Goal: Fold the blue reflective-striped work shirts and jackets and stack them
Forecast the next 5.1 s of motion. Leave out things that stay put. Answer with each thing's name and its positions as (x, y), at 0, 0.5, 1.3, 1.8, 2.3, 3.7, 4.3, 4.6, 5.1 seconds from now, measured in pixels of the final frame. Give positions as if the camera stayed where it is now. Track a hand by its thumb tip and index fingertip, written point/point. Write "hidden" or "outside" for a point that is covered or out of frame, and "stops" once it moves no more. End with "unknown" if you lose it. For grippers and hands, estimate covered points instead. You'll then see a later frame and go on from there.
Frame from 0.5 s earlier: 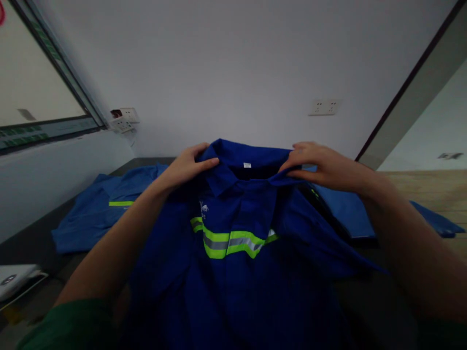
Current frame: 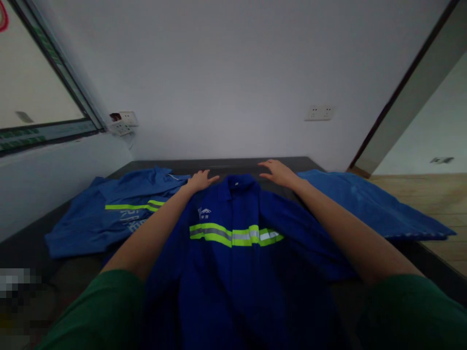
royal blue work shirt with reflective stripe: (237, 267) (235, 265) (230, 299) (218, 235) (214, 210) (229, 247) (236, 241) stops
right hand: (262, 175)/(259, 166) (276, 201)/(278, 203) (362, 135)/(367, 131) unknown

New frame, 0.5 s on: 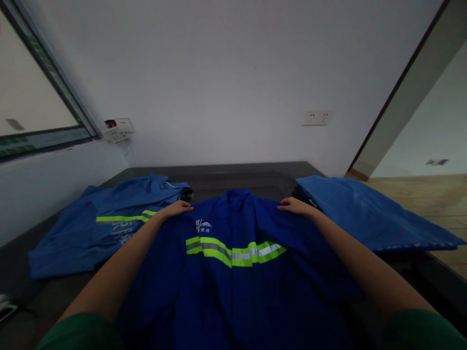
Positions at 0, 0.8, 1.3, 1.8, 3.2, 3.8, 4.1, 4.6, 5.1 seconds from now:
royal blue work shirt with reflective stripe: (235, 280) (230, 337) (217, 251) (212, 221) (228, 261) (236, 253) stops
right hand: (277, 209)/(279, 212) (372, 146)/(376, 141) unknown

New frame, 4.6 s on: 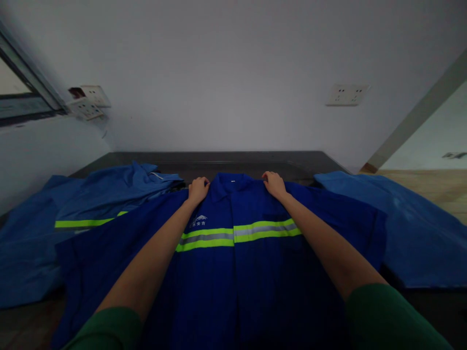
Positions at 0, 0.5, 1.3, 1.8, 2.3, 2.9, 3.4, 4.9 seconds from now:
left hand: (209, 184)/(209, 184) (209, 181)/(212, 183) (221, 178)/(223, 175) (218, 174)/(221, 172) (212, 197)/(210, 188) (193, 194)/(196, 188) (190, 185)/(186, 188) (195, 185)/(195, 187)
right hand: (263, 181)/(261, 179) (259, 182)/(256, 177) (247, 184)/(247, 189) (248, 183)/(246, 177) (255, 193)/(251, 183) (266, 196)/(265, 190) (276, 189)/(278, 189) (270, 186)/(268, 184)

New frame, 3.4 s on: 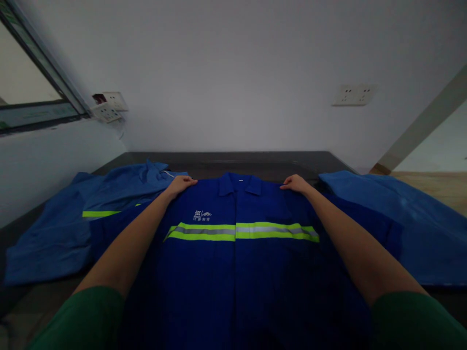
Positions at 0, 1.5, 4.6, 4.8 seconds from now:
left hand: (199, 182)/(195, 185) (203, 182)/(203, 184) (109, 200)/(107, 200) (135, 208)/(136, 198)
right hand: (281, 188)/(283, 187) (275, 185)/(273, 183) (207, 197)/(210, 188) (207, 196)/(206, 188)

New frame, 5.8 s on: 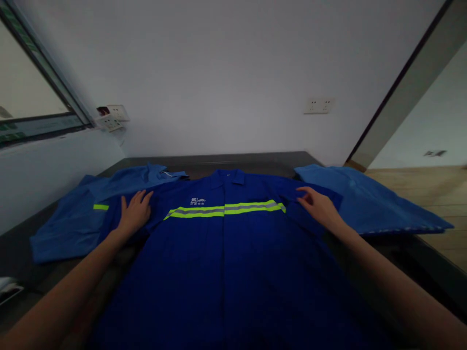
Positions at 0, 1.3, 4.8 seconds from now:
left hand: (149, 205)/(152, 193) (251, 181)/(255, 180) (274, 185)/(271, 179)
right hand: (298, 201)/(295, 192) (337, 187)/(340, 180) unknown

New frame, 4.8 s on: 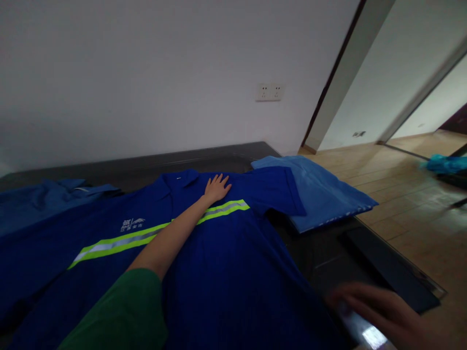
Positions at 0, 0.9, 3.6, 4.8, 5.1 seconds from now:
royal blue work shirt with reflective stripe: (182, 253) (171, 276) (203, 295) (206, 297) (207, 292)
left hand: (231, 184)/(228, 176) outside outside outside outside

